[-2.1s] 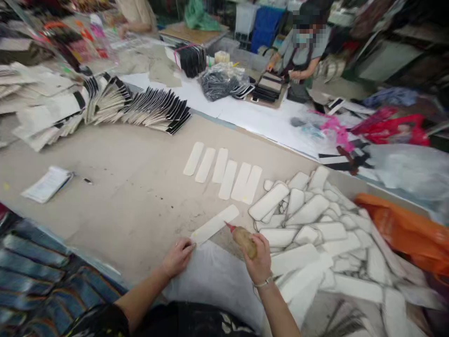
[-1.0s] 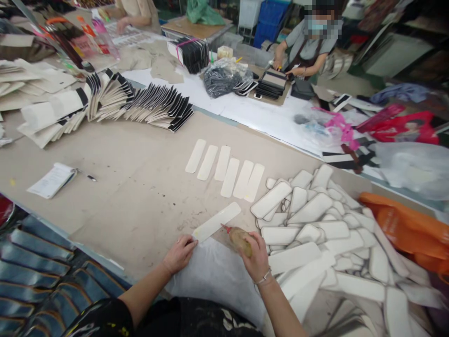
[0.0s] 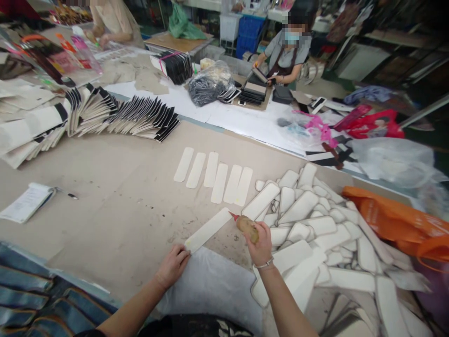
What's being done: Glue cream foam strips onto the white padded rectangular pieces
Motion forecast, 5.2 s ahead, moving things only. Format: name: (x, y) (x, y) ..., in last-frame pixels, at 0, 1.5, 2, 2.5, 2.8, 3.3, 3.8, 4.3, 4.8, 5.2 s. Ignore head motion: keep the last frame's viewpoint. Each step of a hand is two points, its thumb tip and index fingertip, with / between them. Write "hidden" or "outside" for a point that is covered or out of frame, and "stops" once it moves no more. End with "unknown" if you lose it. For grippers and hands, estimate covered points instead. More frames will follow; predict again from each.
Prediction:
glue squeeze bottle with red nozzle: (247, 227) hidden hidden (260, 285) (264, 295) outside outside (286, 328) (232, 280) (214, 266)
cream foam strip: (208, 230) (138, 132) (169, 161) stops
cream foam strip: (286, 258) (286, 258) (286, 258) (286, 258) (286, 258) (286, 258) (289, 260) (226, 257) (218, 242) (215, 238)
left hand: (189, 256)/(191, 256) (123, 135)/(120, 139) (162, 176)/(163, 177) (166, 179)/(165, 175) (169, 177)/(168, 178) (254, 270)/(253, 266) (263, 275)/(259, 277) (191, 256)/(194, 257) stops

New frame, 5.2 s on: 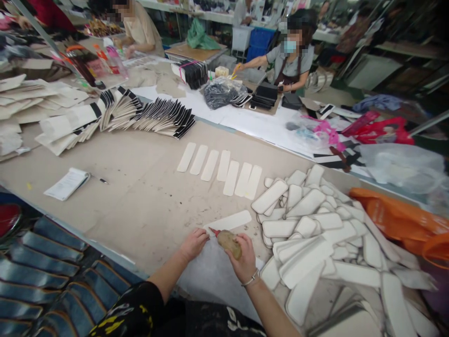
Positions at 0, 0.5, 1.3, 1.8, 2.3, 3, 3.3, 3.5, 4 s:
glue squeeze bottle with red nozzle: (229, 243) (233, 235) (263, 229) (225, 241) (225, 246) (257, 238) (235, 241) (254, 235) (265, 230)
right hand: (229, 249)/(234, 239) (236, 242)/(237, 234) (262, 233)/(270, 226) (228, 248)/(230, 238) (229, 253)/(229, 243) (259, 245)/(261, 236) (240, 248)/(238, 239) (257, 242)/(258, 233) (265, 234)/(272, 227)

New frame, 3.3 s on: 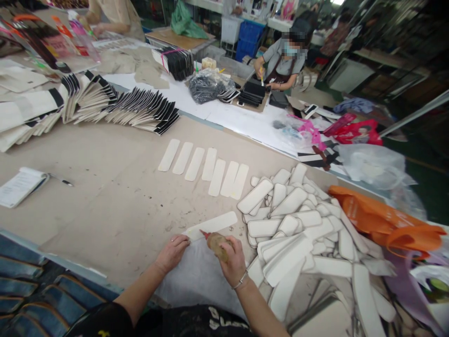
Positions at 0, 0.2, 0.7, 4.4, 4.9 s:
glue squeeze bottle with red nozzle: (218, 246) (238, 238) (250, 232) (221, 218) (188, 176)
cream foam strip: (210, 226) (211, 226) (211, 225) (160, 150) (146, 146)
left hand: (186, 245)/(191, 244) (186, 245)/(191, 244) (188, 243)/(191, 241) (141, 161)/(143, 162) (125, 158)/(127, 160)
right hand: (224, 253)/(222, 244) (241, 245)/(242, 236) (249, 237)/(256, 229) (222, 221)/(230, 214) (188, 177)/(196, 170)

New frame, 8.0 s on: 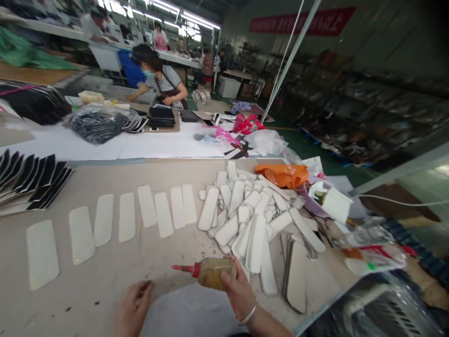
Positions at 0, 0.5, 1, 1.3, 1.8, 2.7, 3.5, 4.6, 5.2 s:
glue squeeze bottle with red nozzle: (215, 273) (310, 314) (342, 334) (346, 330) (269, 319) (186, 334) (232, 289) outside (237, 300)
cream foam strip: (257, 243) (257, 243) (258, 242) (254, 246) (187, 298) (185, 292) stops
left hand: (148, 289)/(149, 288) (256, 279)/(258, 273) (259, 269)/(259, 272) (252, 276)/(251, 277) outside/(162, 335) outside outside outside outside
right hand: (227, 274)/(225, 259) (325, 321)/(316, 302) outside/(347, 324) outside/(351, 321) (279, 324)/(273, 298) outside/(185, 335) (235, 298)/(232, 287) outside (242, 307)/(234, 300)

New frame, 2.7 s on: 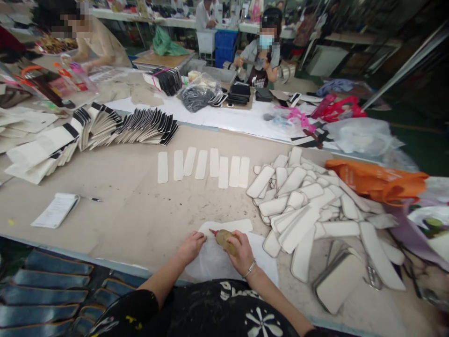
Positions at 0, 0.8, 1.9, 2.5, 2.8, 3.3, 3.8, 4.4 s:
glue squeeze bottle with red nozzle: (227, 241) (265, 241) (229, 246) (267, 248) (269, 245) (250, 242) (268, 237) (269, 247)
right hand: (230, 248)/(227, 240) (265, 247)/(266, 239) (232, 254)/(229, 245) (269, 255)/(266, 246) (267, 252)/(268, 243) (253, 248)/(250, 241) (266, 242)/(270, 234) (268, 253)/(272, 244)

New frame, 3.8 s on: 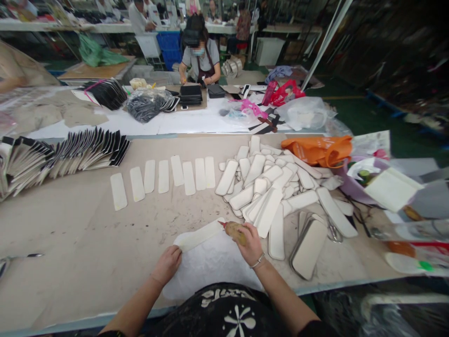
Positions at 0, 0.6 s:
glue squeeze bottle with red nozzle: (236, 233) (239, 242)
right hand: (235, 238)/(237, 229) (239, 248)/(240, 239)

